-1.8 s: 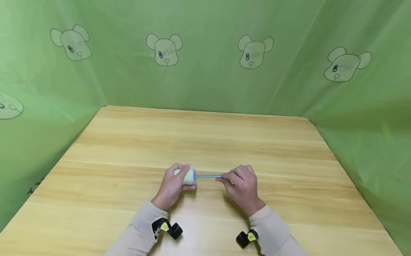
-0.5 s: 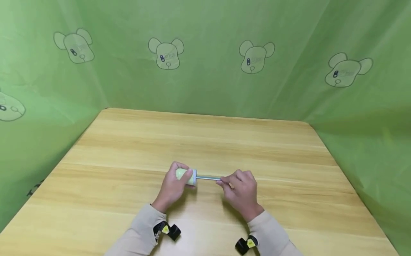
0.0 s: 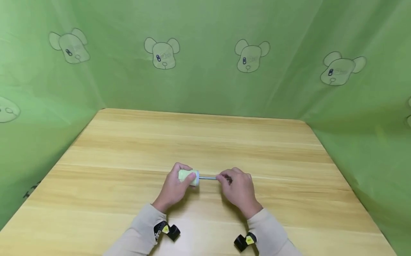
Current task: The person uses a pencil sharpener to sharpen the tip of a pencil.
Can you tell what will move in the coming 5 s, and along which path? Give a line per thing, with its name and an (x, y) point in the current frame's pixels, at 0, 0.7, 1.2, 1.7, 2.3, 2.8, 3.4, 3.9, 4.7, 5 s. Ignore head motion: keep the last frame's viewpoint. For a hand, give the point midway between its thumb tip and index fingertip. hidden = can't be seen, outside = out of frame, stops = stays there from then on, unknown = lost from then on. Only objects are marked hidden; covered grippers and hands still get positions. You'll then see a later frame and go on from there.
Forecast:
pale green pencil sharpener with white top: (189, 177) (186, 178) (182, 176) (182, 176) (188, 180) (181, 176) stops
blue striped pencil: (218, 178) (215, 185) (213, 176) (213, 178) (218, 179) (212, 178) (213, 174) (213, 176) (210, 173) (211, 177)
left hand: (203, 172) (202, 172) (198, 169) (198, 170) (202, 174) (196, 168) stops
right hand: (227, 177) (224, 185) (222, 178) (226, 179) (227, 178) (224, 177) (224, 174) (226, 176) stops

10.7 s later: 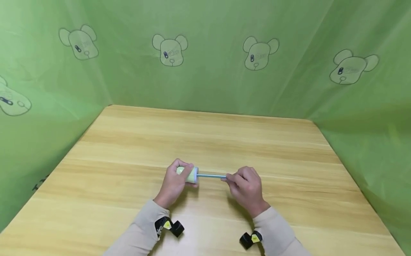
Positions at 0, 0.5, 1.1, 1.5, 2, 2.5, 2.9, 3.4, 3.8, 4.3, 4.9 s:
pale green pencil sharpener with white top: (187, 174) (192, 177) (187, 174) (193, 177) (194, 174) (194, 175) (195, 172) (193, 170) stops
left hand: (203, 166) (208, 171) (202, 167) (209, 172) (211, 176) (213, 175) (214, 172) (213, 168) stops
right hand: (235, 176) (235, 183) (230, 174) (234, 185) (234, 175) (232, 178) (229, 176) (225, 173) (227, 173) stops

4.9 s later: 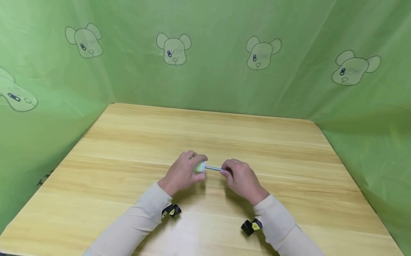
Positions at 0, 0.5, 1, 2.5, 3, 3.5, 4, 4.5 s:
pale green pencil sharpener with white top: (196, 166) (187, 159) (184, 158) (178, 157) (177, 159) (179, 160) (185, 161) (186, 162)
blue striped pencil: (222, 169) (232, 163) (237, 162) (256, 166) (255, 170) (251, 173) (243, 169) (237, 170)
left hand: (217, 166) (205, 158) (204, 157) (192, 153) (190, 155) (193, 157) (198, 158) (198, 159)
right hand: (232, 171) (242, 165) (245, 162) (264, 164) (264, 167) (260, 169) (252, 167) (247, 168)

